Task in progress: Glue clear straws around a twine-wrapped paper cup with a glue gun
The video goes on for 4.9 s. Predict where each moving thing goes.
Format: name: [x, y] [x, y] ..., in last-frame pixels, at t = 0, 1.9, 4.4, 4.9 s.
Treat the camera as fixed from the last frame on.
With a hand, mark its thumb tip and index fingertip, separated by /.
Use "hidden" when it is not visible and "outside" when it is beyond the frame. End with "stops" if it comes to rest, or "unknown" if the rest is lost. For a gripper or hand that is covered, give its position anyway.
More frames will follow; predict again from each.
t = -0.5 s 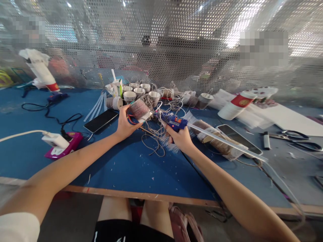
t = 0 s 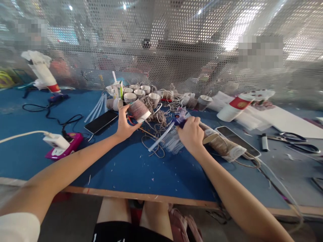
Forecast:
twine-wrapped paper cup: [140, 112] [145, 116] stops
blue hot glue gun: [181, 120] [181, 129] stops
left hand: [142, 122]/[130, 105] [145, 127]/[138, 107] [146, 130]/[136, 111] [144, 130]/[136, 109]
right hand: [177, 125]/[183, 121] [169, 126]/[169, 125] [167, 130]/[167, 129] [166, 127]/[173, 121]

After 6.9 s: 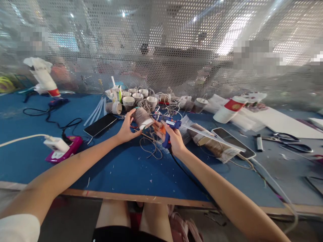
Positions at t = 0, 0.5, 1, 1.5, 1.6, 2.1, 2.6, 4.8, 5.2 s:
blue hot glue gun: [169, 126] [166, 133] [165, 132] [167, 132] [169, 132] [171, 127] [168, 131] [166, 136] [166, 136]
right hand: [163, 122]/[160, 124] [154, 133]/[159, 137] [155, 135]/[161, 141] [158, 135]/[163, 140] [159, 134]/[163, 139] [163, 131]/[167, 135] [164, 134]/[172, 118] [165, 134]/[166, 138] unknown

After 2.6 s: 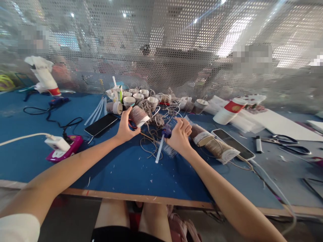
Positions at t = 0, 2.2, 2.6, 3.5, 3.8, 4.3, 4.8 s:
twine-wrapped paper cup: [139, 117] [143, 120] [143, 120] [155, 127] [143, 117] [135, 114] [134, 115]
blue hot glue gun: [169, 132] [166, 137] [166, 137] [166, 137] [166, 137] [166, 135] [192, 121]
left hand: [141, 125]/[132, 107] [143, 133]/[135, 112] [142, 133]/[134, 111] [152, 143]/[146, 117] [143, 128]/[133, 110] [135, 123]/[127, 106] [137, 123]/[129, 106]
right hand: [164, 134]/[172, 119] [166, 134]/[167, 139] unknown

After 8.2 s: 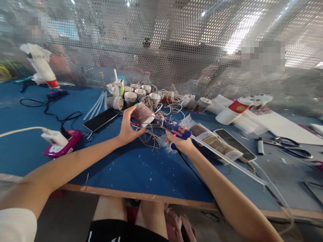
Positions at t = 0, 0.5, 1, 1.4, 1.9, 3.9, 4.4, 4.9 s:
twine-wrapped paper cup: [143, 115] [145, 115] [144, 115] [144, 115] [144, 114] [146, 117] [147, 119] [154, 126]
blue hot glue gun: [177, 130] [178, 127] [178, 132] [171, 136] [181, 124] [182, 134] stops
left hand: [146, 126]/[136, 106] [146, 127]/[136, 107] [146, 127]/[136, 107] [146, 127]/[136, 106] [145, 126]/[136, 106] [145, 130]/[139, 107] [144, 132]/[138, 107] [147, 138]/[146, 112]
right hand: [161, 131]/[170, 138] [163, 128]/[173, 137] [160, 133]/[169, 137] [159, 138]/[168, 141] [170, 126]/[175, 130] [164, 134]/[162, 135] [178, 119]/[180, 119] [152, 135]/[159, 115]

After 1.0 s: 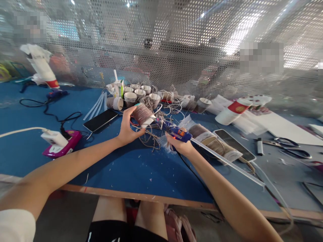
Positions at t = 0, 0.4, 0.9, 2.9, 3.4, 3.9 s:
twine-wrapped paper cup: [144, 116] [144, 116] [144, 115] [146, 117] [147, 119] [154, 126]
blue hot glue gun: [178, 132] [171, 136] [180, 125] [182, 134] stops
left hand: [146, 128]/[136, 107] [146, 128]/[136, 107] [145, 126]/[136, 106] [145, 131]/[139, 108] [144, 132]/[138, 108] [147, 139]/[146, 112]
right hand: [160, 133]/[169, 137] [158, 139]/[168, 142] [169, 126]/[175, 131] [163, 134]/[162, 136] [178, 119]/[179, 120] [151, 136]/[159, 116]

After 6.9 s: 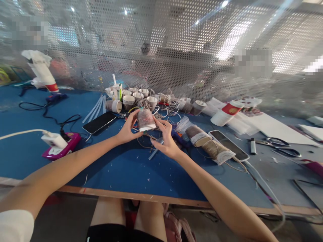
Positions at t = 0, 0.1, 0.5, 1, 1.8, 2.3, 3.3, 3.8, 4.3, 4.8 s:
twine-wrapped paper cup: [146, 120] [145, 121] [137, 113] [138, 113] [140, 115] [140, 115] [140, 116] [139, 116] [141, 117] [142, 117]
blue hot glue gun: [178, 135] [178, 135] [174, 132] [179, 120] [169, 128] [170, 129] [179, 124] [178, 133] stops
left hand: [145, 132]/[141, 110] [145, 132]/[141, 111] [139, 124]/[127, 107] [140, 126]/[129, 108] [140, 126]/[131, 109] [142, 126]/[132, 110] [141, 126]/[133, 108] [142, 127]/[133, 108] [142, 127]/[133, 110] [143, 129]/[134, 111]
right hand: [151, 140]/[154, 117] [151, 139]/[154, 118] [169, 138]/[175, 128] [173, 125]/[178, 124] [157, 131]/[160, 134] [156, 132]/[162, 136] [172, 129]/[181, 125] [152, 144]/[149, 135] [163, 129]/[161, 126] [159, 135]/[158, 131]

